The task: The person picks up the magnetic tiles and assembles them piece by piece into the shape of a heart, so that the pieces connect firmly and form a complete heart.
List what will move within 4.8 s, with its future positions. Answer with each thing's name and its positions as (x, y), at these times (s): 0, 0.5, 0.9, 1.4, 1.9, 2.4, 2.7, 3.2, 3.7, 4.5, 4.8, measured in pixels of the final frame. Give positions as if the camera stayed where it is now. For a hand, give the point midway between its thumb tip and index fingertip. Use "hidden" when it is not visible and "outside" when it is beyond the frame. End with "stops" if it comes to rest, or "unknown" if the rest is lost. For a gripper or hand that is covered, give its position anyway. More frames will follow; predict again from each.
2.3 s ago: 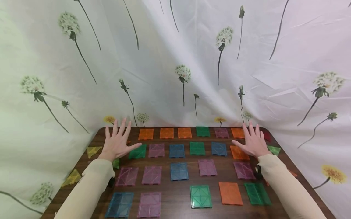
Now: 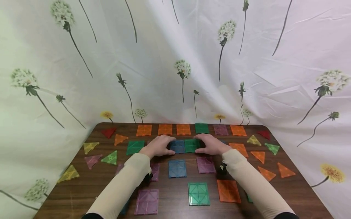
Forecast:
purple square magnetic tile: (206, 164) (205, 164) (202, 164) (196, 160) stops
blue square magnetic tile: (177, 168) (177, 168) (177, 168) (177, 168) (177, 168) (178, 168) (179, 163) stops
left hand: (169, 145) (170, 145) (169, 145) (169, 145) (167, 148) (168, 169) (169, 166) (170, 163) (170, 163) (170, 160) (171, 159)
right hand: (187, 145) (198, 162) (197, 164) (191, 160) stops

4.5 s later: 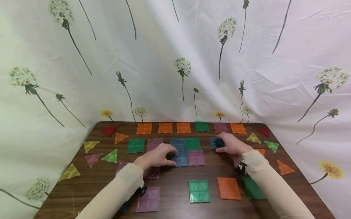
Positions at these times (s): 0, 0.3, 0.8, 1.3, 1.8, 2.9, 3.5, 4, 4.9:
blue square magnetic tile: (217, 144) (217, 144) (212, 138) (197, 134) (193, 134) stops
right hand: (208, 143) (210, 144) (205, 135) (189, 133) (185, 132) (188, 134) stops

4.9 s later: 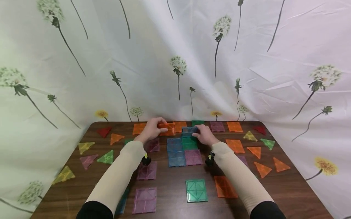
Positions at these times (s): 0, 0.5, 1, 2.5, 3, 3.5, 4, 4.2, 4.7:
orange square magnetic tile: (167, 129) (174, 133) stops
orange square magnetic tile: (139, 128) (139, 128) (139, 128) (142, 128) (143, 127) (144, 125) (150, 126) (153, 129) (160, 139)
left hand: (161, 127) (166, 132) (166, 131) (139, 127) (140, 125) (138, 120) (144, 125) (146, 129) (155, 136)

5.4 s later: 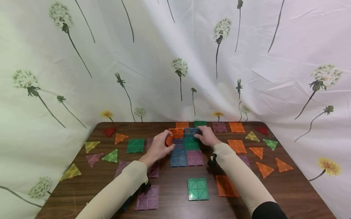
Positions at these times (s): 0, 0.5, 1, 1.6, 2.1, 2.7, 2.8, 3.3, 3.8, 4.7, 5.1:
left hand: (167, 141) (168, 141) (166, 140) (165, 140) (166, 137) (164, 131) stops
right hand: (187, 134) (187, 134) (187, 134) (187, 134) (187, 134) (187, 132) (187, 132) (193, 131) (191, 126) (184, 125) (179, 125)

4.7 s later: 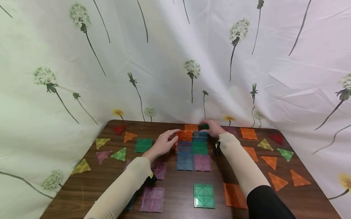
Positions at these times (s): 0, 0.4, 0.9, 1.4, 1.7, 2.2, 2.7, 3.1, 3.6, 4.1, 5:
orange square magnetic tile: (191, 128) (192, 128) (198, 125) (204, 121) (211, 117) (213, 139) (210, 143) stops
left hand: (172, 133) (173, 133) (172, 133) (172, 133) (172, 133) (172, 133) (173, 133) (173, 133) (168, 133) (160, 145) (159, 140)
right hand: (193, 127) (189, 127) (193, 124) (199, 119) (207, 118) (208, 140) (202, 147) (202, 146) (199, 136) stops

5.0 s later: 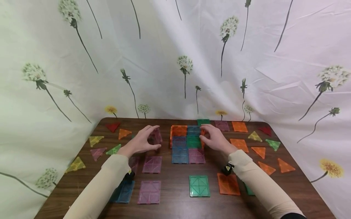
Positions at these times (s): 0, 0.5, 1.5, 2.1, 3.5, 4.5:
purple square magnetic tile: (157, 136) (164, 146) (172, 149) stops
green square magnetic tile: (203, 122) (203, 122) (203, 122) (203, 122) (211, 125) (215, 134)
left hand: (154, 136) (159, 146) (168, 147) (166, 141) stops
right hand: (192, 132) (193, 132) (193, 132) (200, 123) (204, 124) (212, 128)

